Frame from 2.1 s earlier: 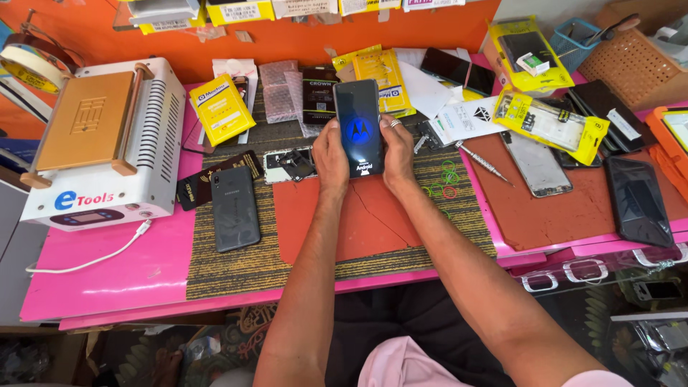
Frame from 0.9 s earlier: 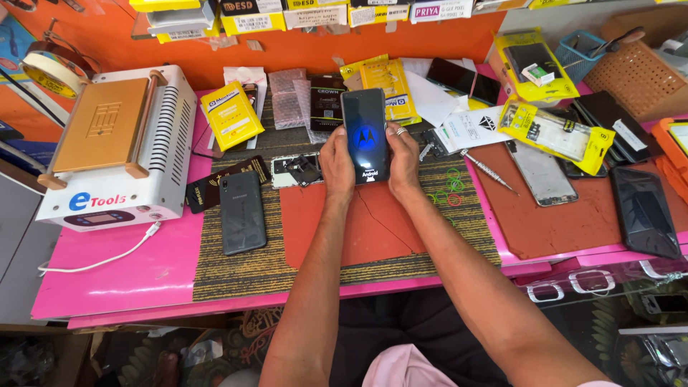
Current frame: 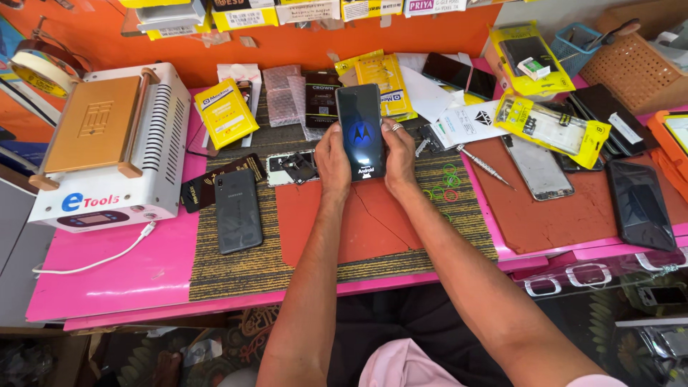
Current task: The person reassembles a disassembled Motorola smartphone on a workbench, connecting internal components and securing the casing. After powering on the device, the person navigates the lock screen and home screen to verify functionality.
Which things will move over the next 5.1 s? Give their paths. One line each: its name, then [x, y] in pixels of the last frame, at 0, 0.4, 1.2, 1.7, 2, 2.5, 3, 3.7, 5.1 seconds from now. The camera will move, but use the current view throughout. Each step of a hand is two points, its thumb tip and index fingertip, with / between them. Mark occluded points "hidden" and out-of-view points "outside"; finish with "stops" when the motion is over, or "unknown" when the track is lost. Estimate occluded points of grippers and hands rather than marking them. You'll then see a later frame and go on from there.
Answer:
smartphone in a black case: [640, 205] [640, 205] [640, 205] [640, 205] [640, 205] [640, 205] [639, 200] [662, 204] [413, 100]
left hand: [335, 128]/[348, 124] [334, 128]/[345, 121] [334, 127]/[345, 120] [334, 129]/[349, 123] [336, 129]/[348, 124] [337, 127]/[351, 137] [335, 128]/[346, 134] [338, 130]/[350, 137] [330, 130]/[343, 139]
right hand: [386, 128]/[374, 121] [386, 126]/[373, 119] [386, 127]/[373, 119] [384, 128]/[374, 119] [387, 129]/[376, 121] [387, 128]/[376, 121] [626, 201]/outside [622, 214]/outside [402, 144]/[457, 83]

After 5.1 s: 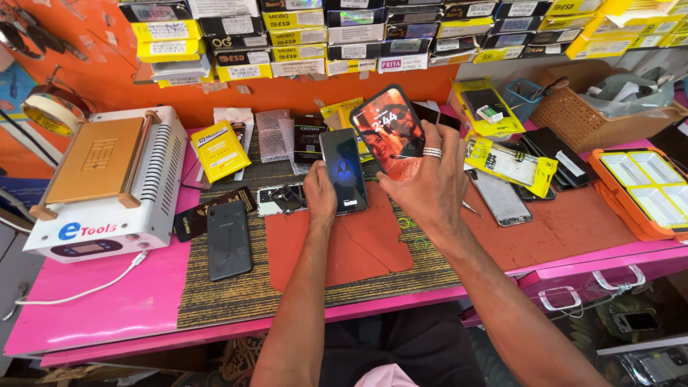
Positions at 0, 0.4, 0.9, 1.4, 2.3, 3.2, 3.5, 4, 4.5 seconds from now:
smartphone in a black case: [390, 131] [387, 133] [384, 132] [387, 132] [497, 148] [580, 211] [577, 217] [602, 217] [602, 217]
right hand: [383, 173]/[426, 121] [383, 174]/[424, 123] [382, 174]/[422, 123] [383, 173]/[423, 123] [480, 178]/[526, 152] [559, 220]/[607, 221] [555, 225]/[599, 224] [571, 189]/[582, 178] [378, 164]/[371, 153]

